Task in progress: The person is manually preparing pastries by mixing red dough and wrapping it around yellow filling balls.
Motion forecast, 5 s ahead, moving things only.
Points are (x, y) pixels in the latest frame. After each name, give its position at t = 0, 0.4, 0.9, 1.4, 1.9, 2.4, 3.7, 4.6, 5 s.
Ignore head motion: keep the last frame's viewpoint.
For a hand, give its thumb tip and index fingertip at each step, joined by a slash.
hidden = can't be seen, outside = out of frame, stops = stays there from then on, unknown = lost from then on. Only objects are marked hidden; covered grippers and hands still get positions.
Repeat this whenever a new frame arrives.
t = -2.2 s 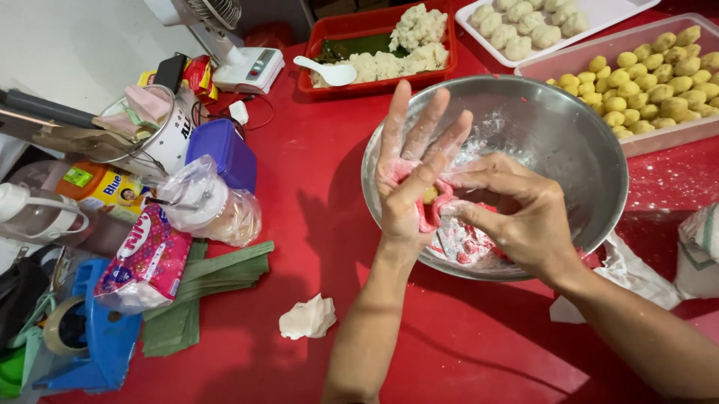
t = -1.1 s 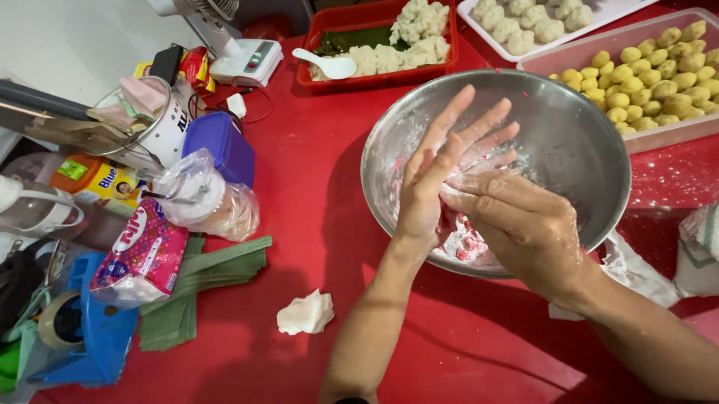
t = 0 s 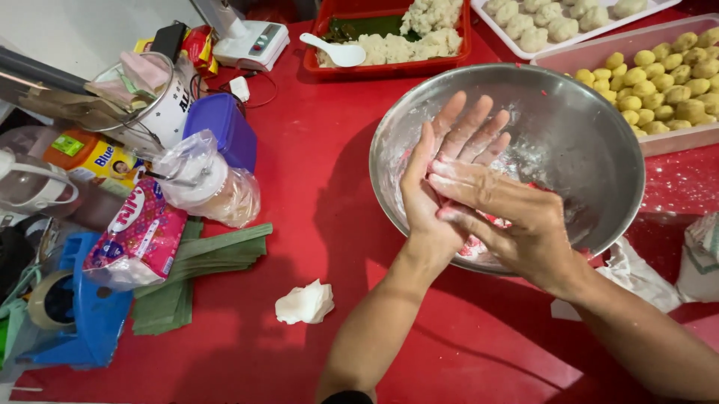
small red dough ball: (452, 204) (459, 211) (460, 200) (456, 198) (456, 202) (459, 194) (454, 199) (468, 175) (456, 191)
left hand: (430, 126)/(467, 100) (435, 127)/(483, 98) (451, 117)/(509, 111) (414, 138)/(457, 98) (439, 122)/(499, 109) (412, 135)/(441, 80) (413, 143)/(420, 89) (431, 114)/(493, 100) (422, 131)/(471, 104)
right hand: (445, 223)/(438, 183) (457, 211)/(451, 189) (472, 220)/(461, 191) (457, 210)/(440, 167) (474, 219)/(456, 194) (471, 216)/(453, 155) (451, 205)/(441, 179) (478, 203)/(467, 153) (457, 210)/(440, 155)

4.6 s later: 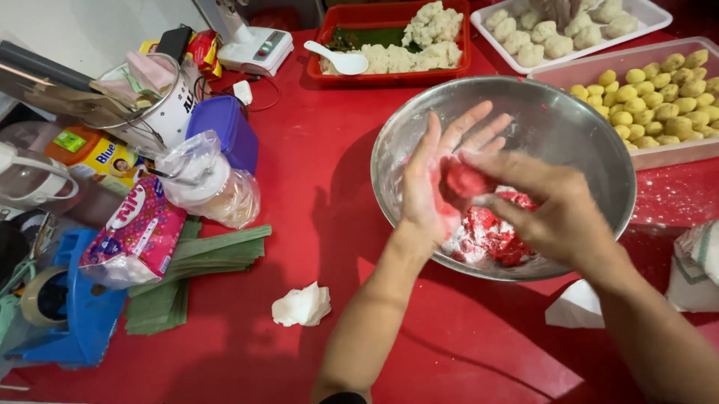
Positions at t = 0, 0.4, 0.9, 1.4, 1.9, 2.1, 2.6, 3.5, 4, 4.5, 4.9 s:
small red dough ball: (467, 180) (455, 194) (459, 201) (462, 200) (455, 207) (454, 200) (509, 138) (512, 154) stops
left hand: (432, 119)/(492, 108) (423, 136)/(471, 112) (415, 139)/(468, 114) (409, 136)/(465, 106) (396, 139)/(451, 109) (392, 136)/(446, 107) (480, 137)/(504, 130) (488, 149)/(503, 149) (499, 153)/(514, 143) (512, 168)/(516, 145) (498, 154)/(508, 140)
right hand: (476, 206)/(467, 157) (456, 213)/(441, 159) (451, 212)/(431, 162) (476, 198)/(446, 160) (448, 220)/(423, 188) (458, 218)/(430, 177) (512, 149)/(516, 106) (500, 183)/(493, 124) (489, 178)/(480, 127) (490, 183)/(487, 112) (501, 192)/(490, 118)

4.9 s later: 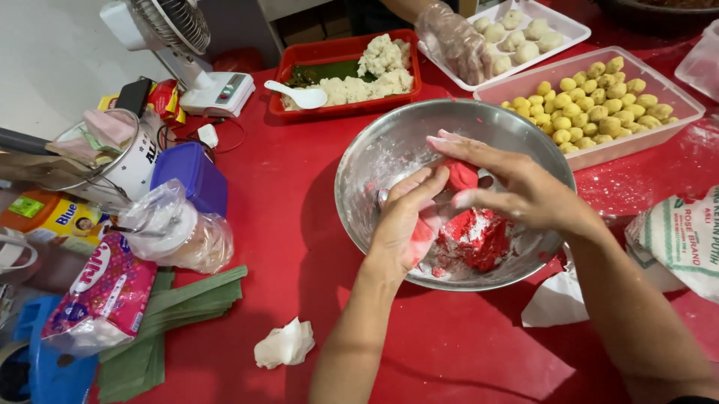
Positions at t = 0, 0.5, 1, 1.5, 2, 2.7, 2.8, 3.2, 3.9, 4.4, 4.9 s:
small red dough ball: (460, 176) (463, 178) (455, 175) (452, 172) (459, 176) (456, 175) (454, 175) (454, 172) (467, 195) (481, 194) (480, 194)
left hand: (448, 174)/(457, 160) (443, 172)/(454, 154) (444, 174)/(454, 167) (454, 177)/(455, 161) (460, 178)/(459, 159) (432, 170)/(439, 161) (435, 170)/(441, 159) (441, 168)/(452, 159) (471, 191)/(471, 172) (480, 196)/(484, 177) (491, 202)/(493, 195)
right hand: (455, 209)/(434, 143) (449, 185)/(429, 154) (469, 171)/(438, 152) (467, 176)/(447, 161) (460, 166)/(438, 153) (439, 192)/(429, 155) (437, 192)/(429, 146) (434, 201)/(430, 145) (443, 218)/(432, 159) (442, 209)/(437, 174) (445, 191)/(440, 154)

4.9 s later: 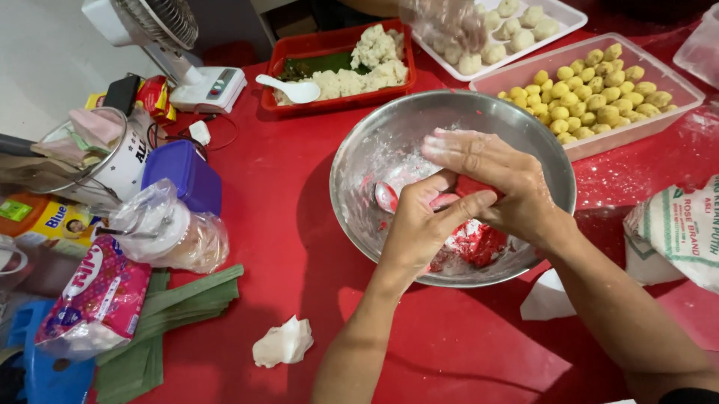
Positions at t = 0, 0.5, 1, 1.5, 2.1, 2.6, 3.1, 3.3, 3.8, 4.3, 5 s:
small red dough ball: (476, 191) (488, 210) (468, 192) (467, 176) (480, 174) (502, 166) (498, 179) (499, 184) (487, 193) (475, 185) (476, 185)
left hand: (488, 199)/(490, 191) (468, 208)/(472, 196) (455, 188)/(455, 172) (457, 178)/(462, 163) (471, 182)/(481, 155) (488, 181)/(494, 158) (464, 176)/(499, 169) (477, 180)/(478, 150) (480, 189)/(461, 151) (477, 183)/(459, 156) (475, 182)/(471, 168)
right hand: (441, 188)/(435, 151) (440, 230)/(433, 184) (450, 229)/(430, 153) (466, 168)/(436, 128) (470, 147)/(437, 149) (524, 111)/(471, 157) (468, 170)/(470, 170) (462, 176)/(468, 172) (439, 209)/(439, 181) (440, 202)/(437, 158) (437, 211)/(433, 166)

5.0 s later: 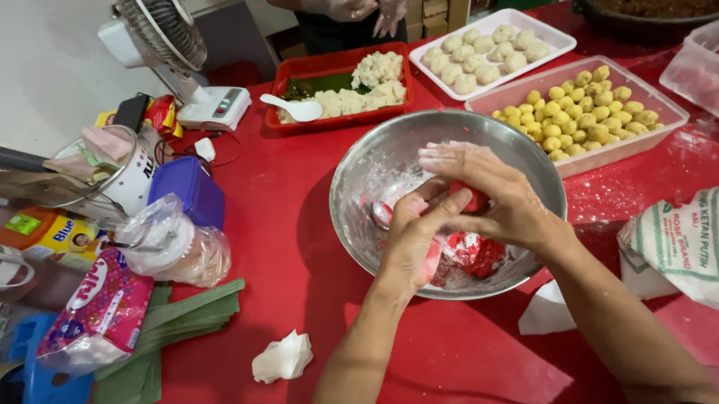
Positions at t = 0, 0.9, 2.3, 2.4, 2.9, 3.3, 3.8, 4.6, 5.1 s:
small red dough ball: (469, 196) (478, 194) (472, 195) (473, 196) (420, 222) (430, 237) (419, 237) hidden hidden
left hand: (468, 194)/(464, 181) (476, 203)/(467, 178) (471, 198)/(466, 179) (467, 201)/(462, 182) (375, 172)/(425, 143) (393, 183)/(440, 143) (366, 171)/(428, 139) (378, 177)/(430, 139) (402, 182)/(445, 142)
right hand: (432, 221)/(427, 179) (437, 197)/(433, 168) (432, 214)/(424, 155) (430, 209)/(424, 157) (442, 218)/(407, 167) (422, 249)/(395, 203) (427, 260)/(394, 221) (415, 253)/(391, 206) (412, 254)/(383, 207)

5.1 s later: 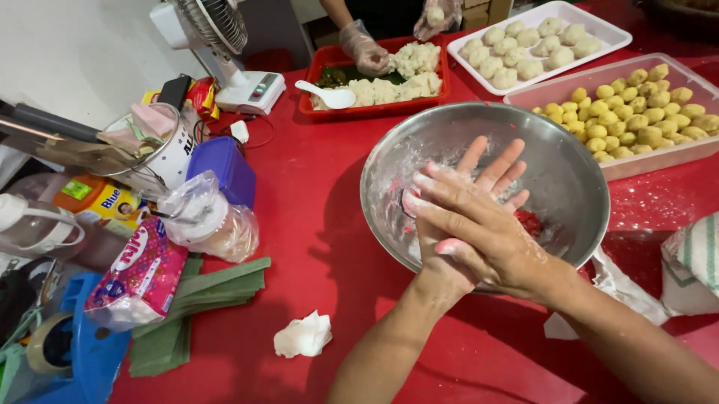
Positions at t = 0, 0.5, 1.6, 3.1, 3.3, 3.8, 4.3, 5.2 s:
small red dough ball: hidden hidden (470, 222) outside outside hidden hidden hidden
left hand: (437, 174)/(484, 136) (436, 171)/(484, 138) (429, 173)/(479, 141) (450, 172)/(464, 155) (446, 172)/(458, 155) (447, 172)/(461, 156) (367, 168)/(352, 152) (364, 208)/(358, 192)
right hand: (443, 246)/(417, 197) (449, 232)/(440, 176) (459, 217)/(433, 172) outside outside outside (539, 232)/(560, 199) (512, 241)/(493, 210)

